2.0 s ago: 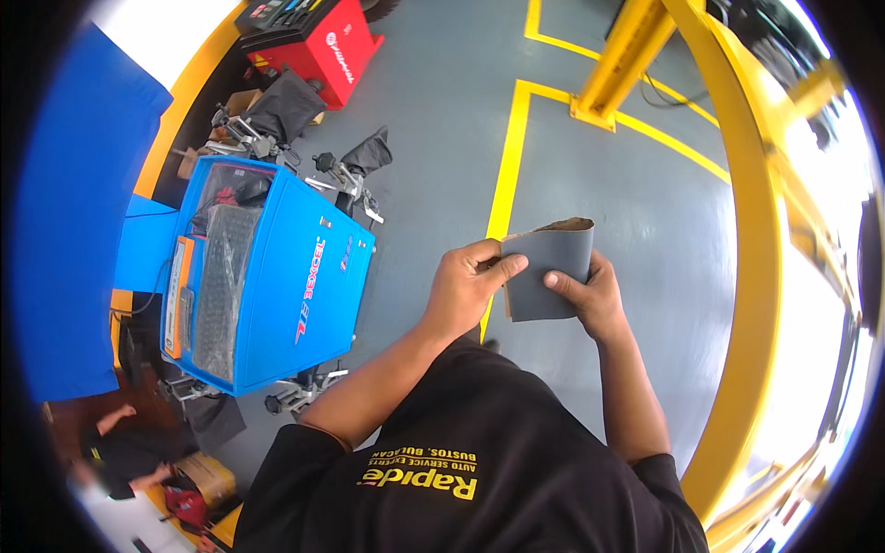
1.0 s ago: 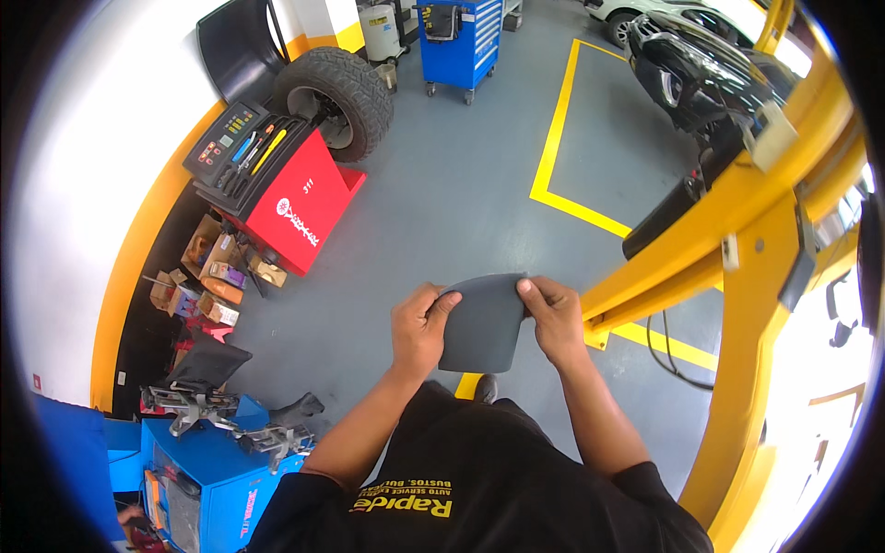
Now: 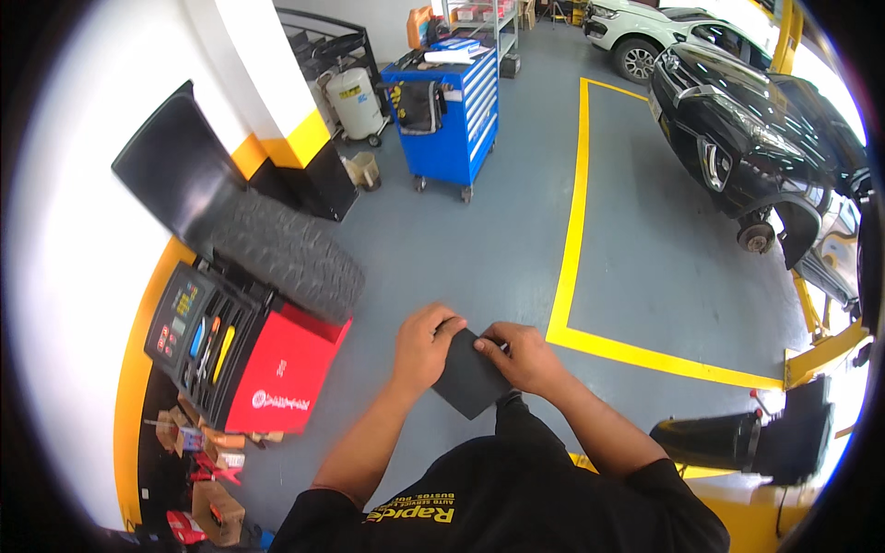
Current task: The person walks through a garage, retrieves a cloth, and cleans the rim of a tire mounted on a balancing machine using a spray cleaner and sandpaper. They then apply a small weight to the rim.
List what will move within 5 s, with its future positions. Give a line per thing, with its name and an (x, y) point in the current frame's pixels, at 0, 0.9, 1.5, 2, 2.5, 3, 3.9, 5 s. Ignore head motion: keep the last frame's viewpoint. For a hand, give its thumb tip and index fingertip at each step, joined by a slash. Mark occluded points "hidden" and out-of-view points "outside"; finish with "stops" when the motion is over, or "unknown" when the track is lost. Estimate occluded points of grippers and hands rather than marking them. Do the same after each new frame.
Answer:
dark gray sandpaper sheet: (470, 376) (491, 98) (510, 56) (496, 47) (501, 40) (517, 51) (516, 57) (503, 61)
left hand: (465, 321)/(457, 324) (475, 83)/(472, 91) (493, 53)/(489, 57) (488, 52)/(479, 54) (499, 48)/(493, 47) (507, 50)/(505, 55) (498, 63)/(503, 69) (505, 108)/(506, 110)
right hand: (481, 344)/(489, 344) (505, 95)/(514, 101) (523, 50)/(528, 55) (510, 39)/(506, 44) (511, 36)/(493, 39) (506, 47)/(502, 50) (509, 50)/(503, 55) (505, 56)/(498, 62)

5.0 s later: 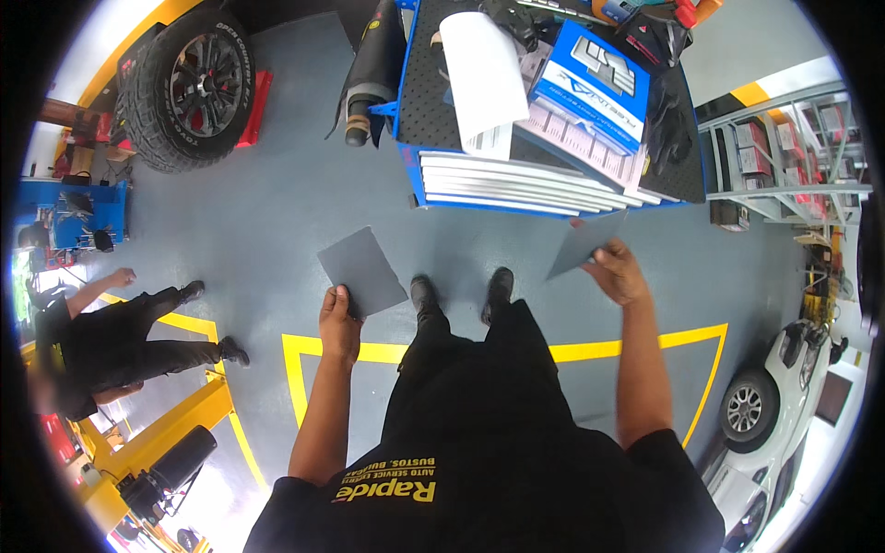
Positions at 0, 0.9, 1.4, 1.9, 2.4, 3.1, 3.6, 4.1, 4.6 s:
dark gray sandpaper sheet: (584, 245) (565, 301) (586, 282) (600, 320) (573, 319) (473, 339) (473, 317) (484, 293) (434, 357)
torn-off gray sandpaper piece: (362, 272) (478, 233) hidden hidden hidden hidden hidden hidden hidden
shallow blue socket drawer: (539, 169) (561, 237) (485, 216) stops
deep blue supply drawer: hidden hidden hidden (482, 235) (482, 233) (489, 274) (489, 274) (473, 276) (453, 287)
spray can with red nozzle: hidden hidden hidden hidden hidden (547, 241) (542, 240) (549, 295) (450, 352)
left hand: (341, 286)/(350, 286) (462, 236)/(453, 230) (434, 310)/(437, 303) (474, 226)/(474, 221) (467, 227)/(469, 222) (466, 336)/(462, 331) (469, 313)/(464, 306) (485, 287)/(478, 281) (427, 350)/(421, 347)
right hand: (597, 253)/(587, 228) (581, 309)/(576, 285) (602, 295)/(597, 272) (614, 319)/(618, 312) (587, 316)/(597, 306) (509, 314)/(513, 306) (549, 252)/(565, 224) (566, 303)/(564, 270) (488, 338)/(471, 297)

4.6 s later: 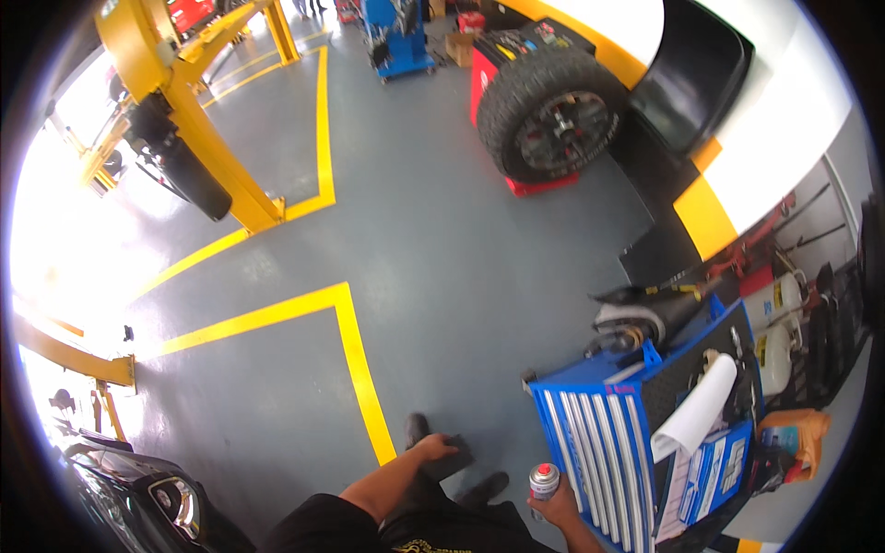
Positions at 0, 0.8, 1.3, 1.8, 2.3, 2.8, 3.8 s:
dark gray sandpaper sheet: (449, 458) (319, 308) (321, 194) (343, 120) (344, 105) (336, 51) (311, 7)
spray can with red nozzle: (543, 488) (473, 56) (523, 21) (539, 28) (537, 41) outside hidden
left hand: (457, 451)/(450, 442) (308, 301)/(295, 290) (314, 192)/(305, 188) (339, 114)/(333, 115) (341, 102)/(333, 105) (333, 51)/(333, 51) (309, 6)/(309, 9)
right hand: (527, 502)/(553, 473) (486, 117)/(500, 118) (532, 37)/(551, 41) (551, 59)/(565, 54) (554, 64)/(565, 57) (361, 29)/(362, 28) (310, 5)/(313, 8)

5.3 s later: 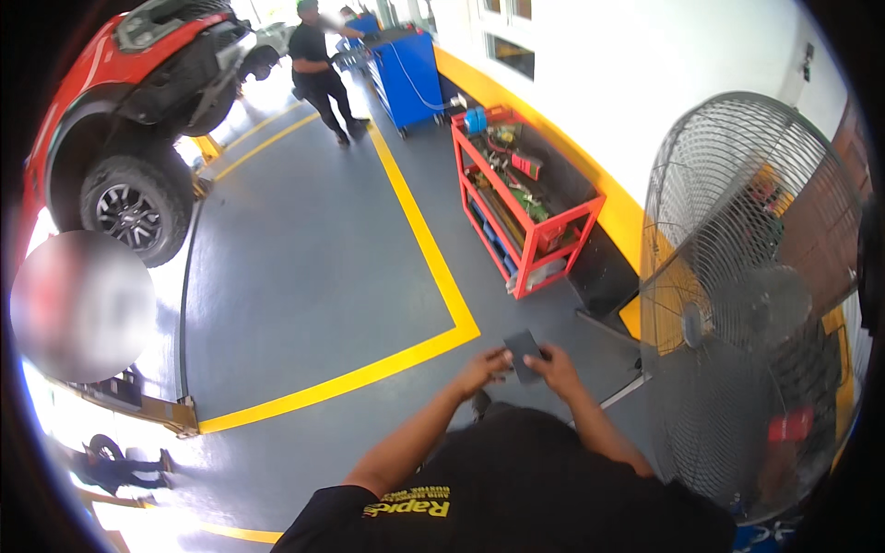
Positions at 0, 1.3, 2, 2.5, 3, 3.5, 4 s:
dark gray sandpaper sheet: (524, 355) (432, 94) (448, 80) (453, 83) (452, 95) hidden hidden
white-framed sliding window pane: (492, 7) outside outside outside outside stops
left hand: (509, 353)/(508, 350) (431, 88)/(432, 94) (452, 74)/(450, 81) (457, 78)/(453, 85) (460, 89)/(458, 96) (445, 97)/(441, 102) (442, 98)/(439, 103)
right hand: (528, 362)/(532, 356) (508, 2)/(512, 0) (540, 14)/(547, 16) (548, 24)/(550, 27) (550, 39)/(559, 44) (517, 14)/(526, 11) (483, 10)/(490, 9)

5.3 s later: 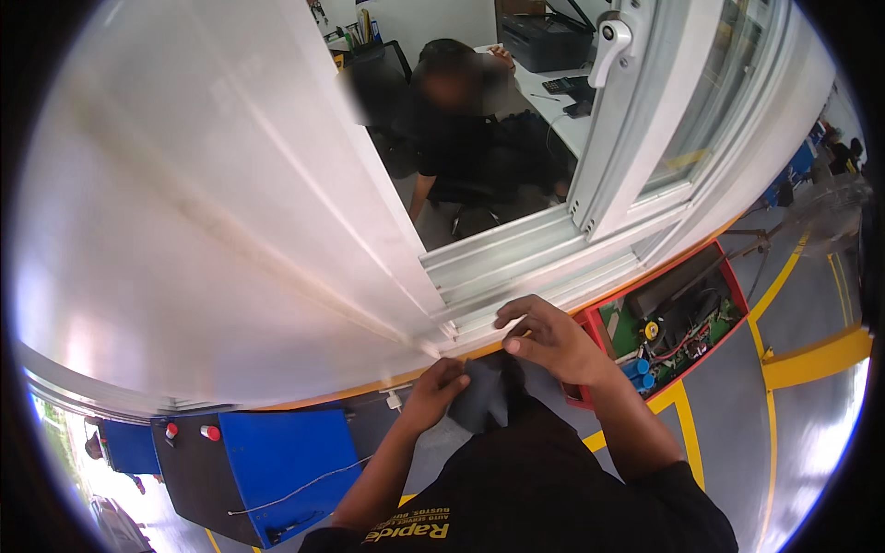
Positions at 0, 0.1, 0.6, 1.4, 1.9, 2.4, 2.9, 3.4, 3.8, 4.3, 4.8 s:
dark gray sandpaper sheet: (478, 397) (497, 396) (621, 389) (718, 399) (700, 346) (641, 268) (583, 283) (455, 326) (693, 414) (818, 383) (858, 318)
white-framed sliding window pane: (671, 104) (671, 104) (671, 104) (671, 104) (671, 104) (688, 100) (662, 116) (570, 67) (781, 263) hidden hidden
multicolored cloth rags: hidden hidden hidden hidden (501, 124) (473, 114) (466, 442) (480, 449) (638, 434) (805, 395) (853, 317)
left hand: (467, 381)/(463, 368) (493, 375)/(489, 362) (531, 290)/(533, 280) (489, 174)/(461, 171) (483, 116)/(483, 116) (463, 95)/(469, 100) (424, 448)/(440, 413) (461, 446)/(468, 430) (645, 415)/(648, 402) (817, 377)/(812, 376) (859, 311)/(854, 310)
right hand: (511, 349)/(503, 316) (527, 366)/(526, 333) (636, 378)/(640, 348) (738, 386)/(729, 375) (716, 330)/(706, 318) (657, 246)/(644, 217) (573, 278)/(572, 248) (452, 334)/(447, 300) (699, 414)/(695, 389) (823, 377)/(820, 377) unknown

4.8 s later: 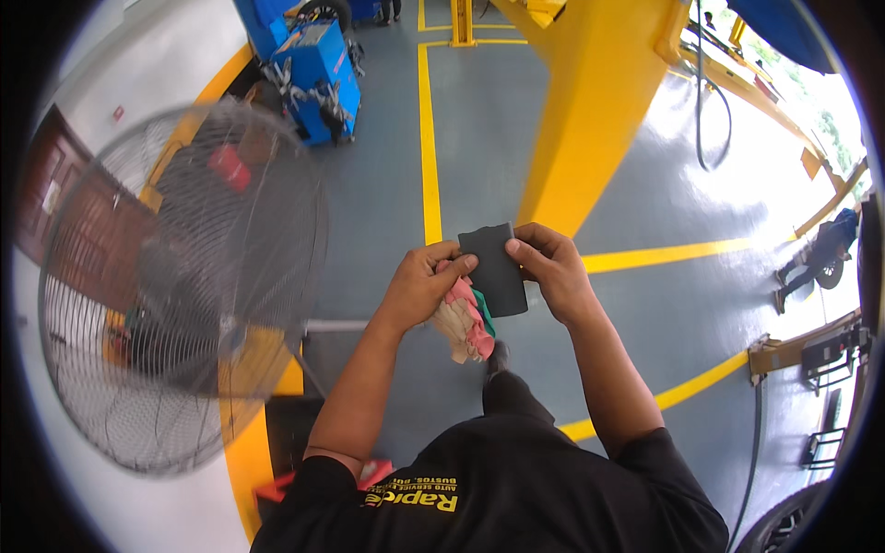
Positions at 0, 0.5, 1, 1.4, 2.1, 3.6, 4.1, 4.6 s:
dark gray sandpaper sheet: (492, 270) (418, 19) outside outside outside outside (325, 7) (329, 17)
multicolored cloth rags: (463, 319) (409, 41) (396, 9) (387, 5) outside outside (333, 0) (319, 0)
left hand: (473, 258)/(457, 277) (407, 17)/(405, 23) outside/(397, 2) outside/(384, 4) outside outside (325, 5)/(326, 7) (329, 16)/(328, 20)
right hand: (509, 239)/(502, 240) (422, 8)/(421, 13) outside outside outside outside outside outside/(321, 1)

